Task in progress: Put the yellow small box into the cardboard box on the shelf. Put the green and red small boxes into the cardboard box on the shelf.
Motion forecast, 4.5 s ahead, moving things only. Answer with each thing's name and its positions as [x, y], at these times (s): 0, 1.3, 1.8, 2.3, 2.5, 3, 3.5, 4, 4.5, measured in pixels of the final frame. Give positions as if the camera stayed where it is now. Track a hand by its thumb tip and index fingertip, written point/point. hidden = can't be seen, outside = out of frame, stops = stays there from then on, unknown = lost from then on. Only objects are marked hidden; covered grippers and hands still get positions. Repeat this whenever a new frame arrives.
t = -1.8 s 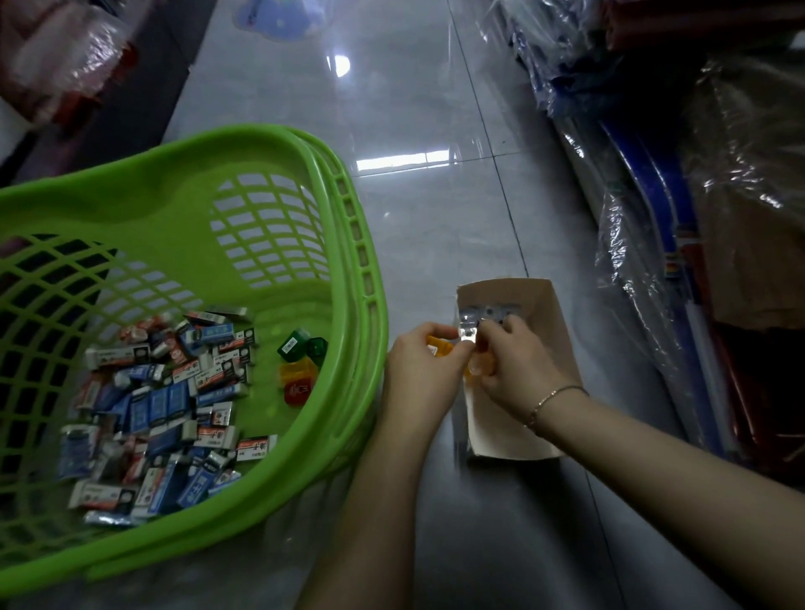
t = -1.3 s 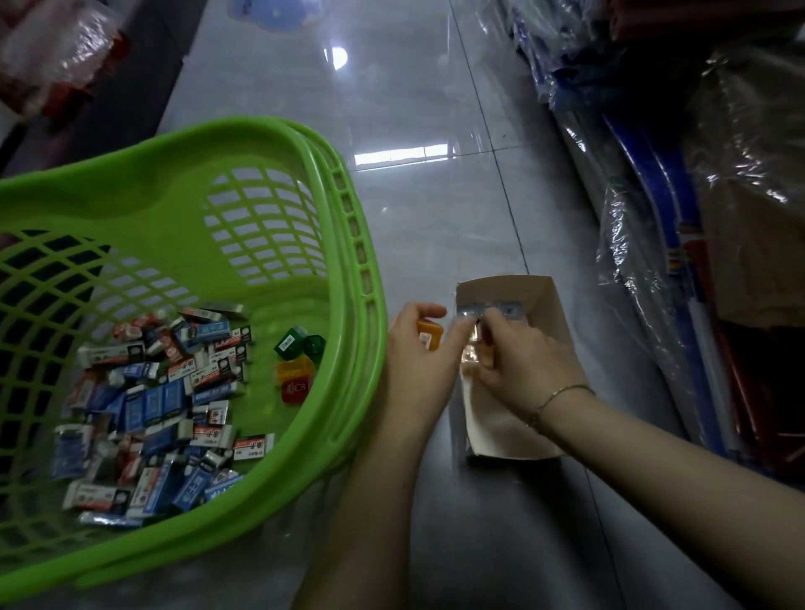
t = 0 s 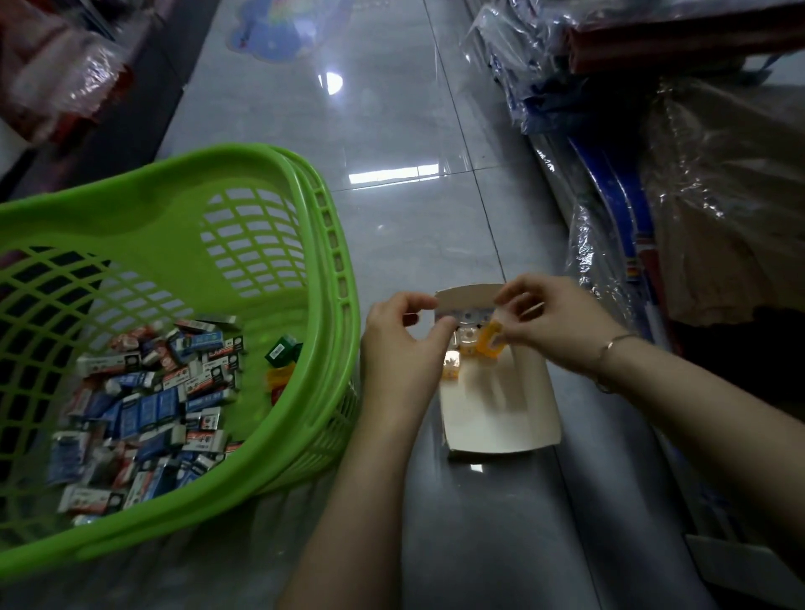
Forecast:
small yellow box: [280, 376] [280, 376] [280, 376] [264, 338] [256, 320] [233, 263] [273, 189] [547, 87] [500, 265]
small green box: [280, 351] [280, 351] [280, 351] hidden hidden hidden [280, 304] [465, 104] [468, 309]
small green box: [303, 356] [303, 356] [303, 356] hidden hidden hidden hidden [469, 160] hidden
left hand: [451, 315]/[439, 305] [517, 286]/[523, 238] [158, 336]/[175, 343] [251, 390]/[253, 375] [248, 380]/[252, 370] [330, 377]/[333, 342] [299, 307]/[297, 308] [427, 31]/[459, 75] [498, 260]/[490, 256]
right hand: [497, 322]/[492, 306] [507, 206]/[515, 196] [215, 299]/[231, 300] [266, 392]/[271, 378] [269, 376]/[274, 370] [209, 275]/[222, 257] [267, 203]/[247, 189] [532, 50]/[526, 54] [495, 231]/[495, 236]

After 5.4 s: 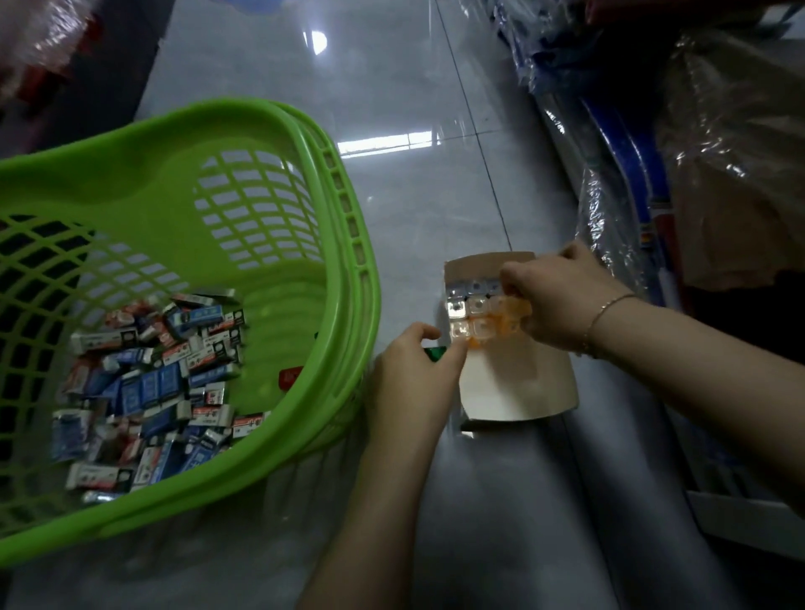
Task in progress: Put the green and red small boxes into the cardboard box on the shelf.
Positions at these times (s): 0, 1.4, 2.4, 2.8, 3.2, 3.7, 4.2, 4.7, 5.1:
small green box: [435, 353] [479, 306] [487, 343] [466, 362] [465, 352] stops
small green box: hidden [476, 358] hidden hidden hidden [459, 326] [494, 299] [489, 318] [495, 347]
left hand: [466, 332]/[446, 325] [444, 257]/[494, 282] [458, 334]/[441, 325] [454, 339]/[458, 341] [455, 335]/[456, 341] [448, 294]/[467, 259] [485, 306]/[487, 261] [502, 297]/[482, 292] [464, 352]/[438, 323]
right hand: [513, 308]/[500, 295] [477, 316]/[456, 289] [481, 344]/[475, 321] [453, 359]/[459, 340] [457, 352]/[466, 341] [466, 308]/[462, 303] [511, 288]/[483, 289] [494, 329]/[474, 296] [497, 354]/[486, 324]

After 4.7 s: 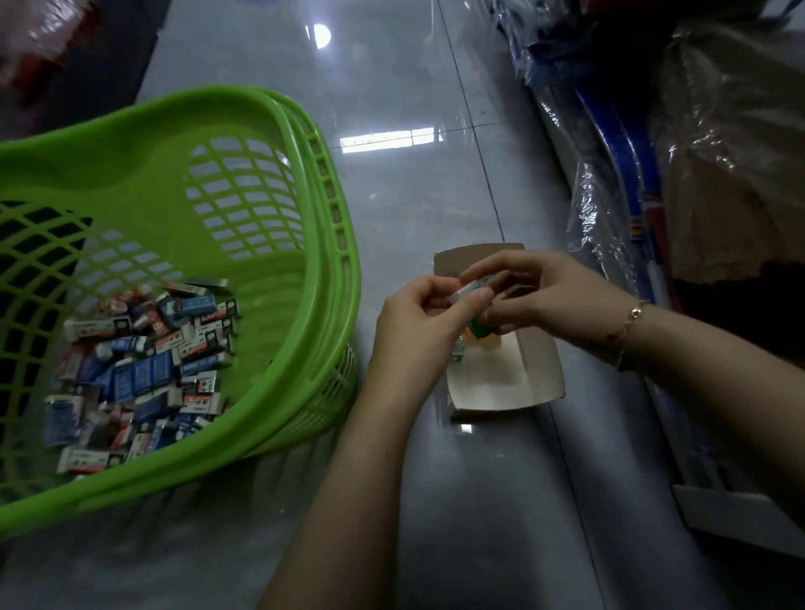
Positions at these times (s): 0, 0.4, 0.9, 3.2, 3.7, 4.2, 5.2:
small green box: [475, 308] [483, 339] [470, 341] hidden hidden hidden hidden
small green box: hidden hidden hidden [299, 340] [299, 340] [337, 297] [538, 76]
left hand: [487, 286]/[469, 282] [452, 343]/[427, 314] [455, 338]/[444, 340] [307, 376]/[265, 375] [245, 368]/[231, 367] [250, 392]/[258, 381] [457, 75]/[478, 83]
right hand: [479, 319]/[460, 286] [485, 345]/[475, 315] [480, 333]/[463, 296] [296, 335]/[289, 291] unknown

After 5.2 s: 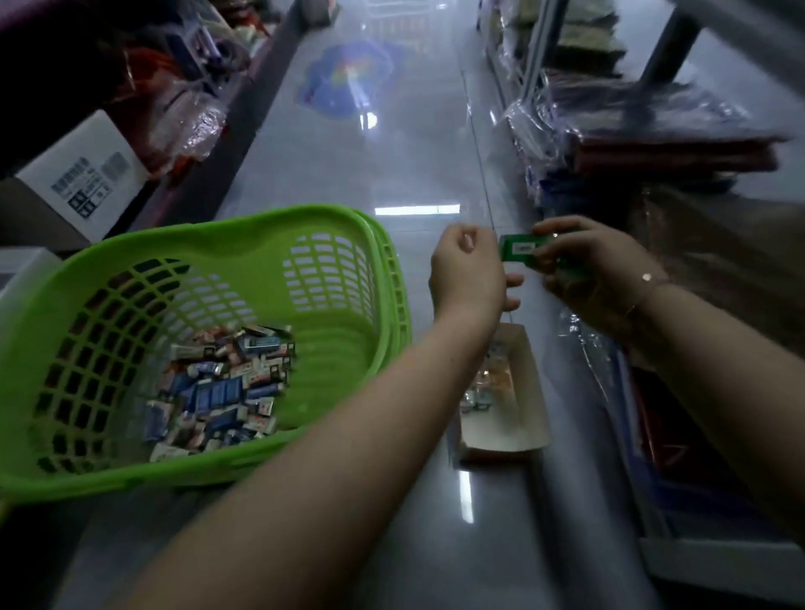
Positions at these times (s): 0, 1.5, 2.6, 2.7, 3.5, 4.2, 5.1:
small green box: [525, 248] [496, 376] hidden hidden hidden hidden hidden
small green box: hidden hidden [495, 381] [493, 391] [472, 408] hidden hidden
small red box: hidden [447, 375] [457, 371] [462, 371] [438, 398] [472, 384] [539, 403]
left hand: [482, 233]/[494, 237] [470, 369]/[457, 374] [493, 365]/[488, 367] [503, 375]/[490, 370] [465, 393]/[460, 399] [470, 352]/[469, 377] [481, 353]/[492, 348]
right hand: [534, 260]/[527, 229] [489, 375]/[490, 358] [495, 392]/[495, 364] [489, 407]/[482, 372] [471, 406]/[473, 396] [471, 378]/[459, 366] [487, 371]/[494, 365]

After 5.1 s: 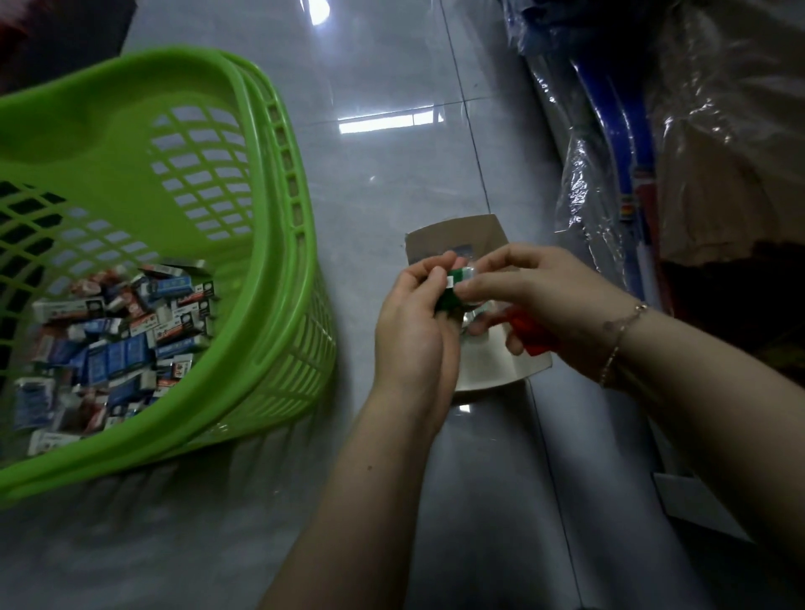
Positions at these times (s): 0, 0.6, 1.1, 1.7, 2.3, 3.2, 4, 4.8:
small green box: [454, 288] [456, 338] [459, 338] [455, 344] [463, 336] stops
small red box: [531, 330] hidden hidden hidden [514, 303] [502, 326] hidden hidden
left hand: [444, 267]/[458, 257] [434, 340]/[435, 344] [440, 342]/[437, 339] [442, 344]/[435, 339] [449, 284]/[444, 269] [447, 329]/[452, 316] [451, 325]/[453, 309] [503, 303]/[502, 310]
right hand: [452, 292]/[463, 281] [474, 334]/[453, 304] [469, 342]/[460, 314] [474, 331]/[456, 316] [494, 270]/[493, 263] [494, 316]/[490, 310] [475, 320]/[462, 305] [519, 342]/[499, 308]

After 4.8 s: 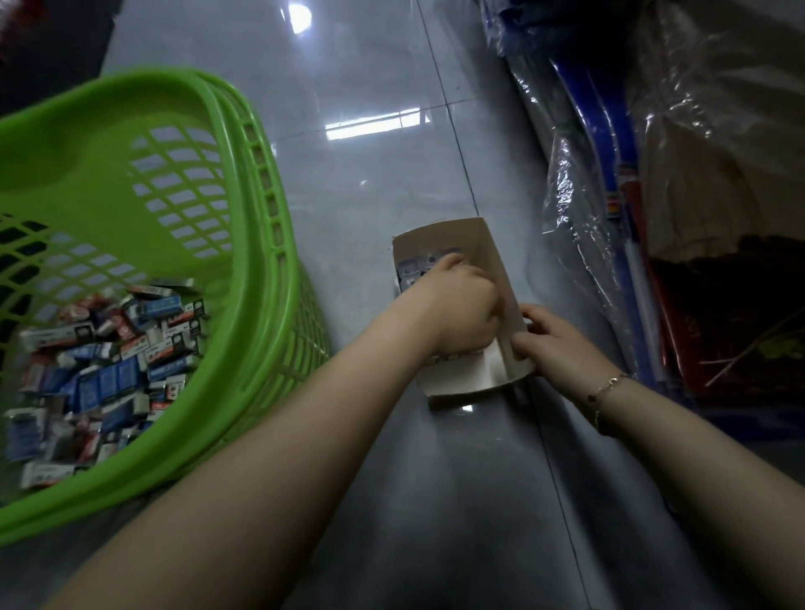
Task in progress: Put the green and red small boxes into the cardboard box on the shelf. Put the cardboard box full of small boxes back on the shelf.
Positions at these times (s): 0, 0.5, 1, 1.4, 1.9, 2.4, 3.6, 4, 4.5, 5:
open cardboard display box: [460, 308] [460, 308] [469, 303] [470, 105] hidden hidden hidden hidden hidden hidden
small yellow box: hidden hidden [454, 267] [471, 66] hidden hidden hidden hidden hidden hidden
small yellow box: hidden hidden [462, 289] [496, 115] hidden hidden hidden hidden hidden hidden
small green box: hidden [472, 316] [471, 306] [528, 68] hidden hidden hidden hidden hidden hidden
small green box: [453, 344] [451, 344] [456, 337] [484, 220] hidden hidden hidden hidden hidden hidden
small red box: hidden [475, 340] [479, 331] [551, 208] hidden hidden hidden hidden hidden hidden
left hand: [494, 307]/[494, 313] [465, 274]/[476, 256] [428, 270]/[433, 227] [381, 105]/[302, 92] unknown
right hand: [513, 345]/[491, 312] [508, 343]/[486, 307] [520, 317]/[490, 299] [635, 142]/[565, 144] unknown

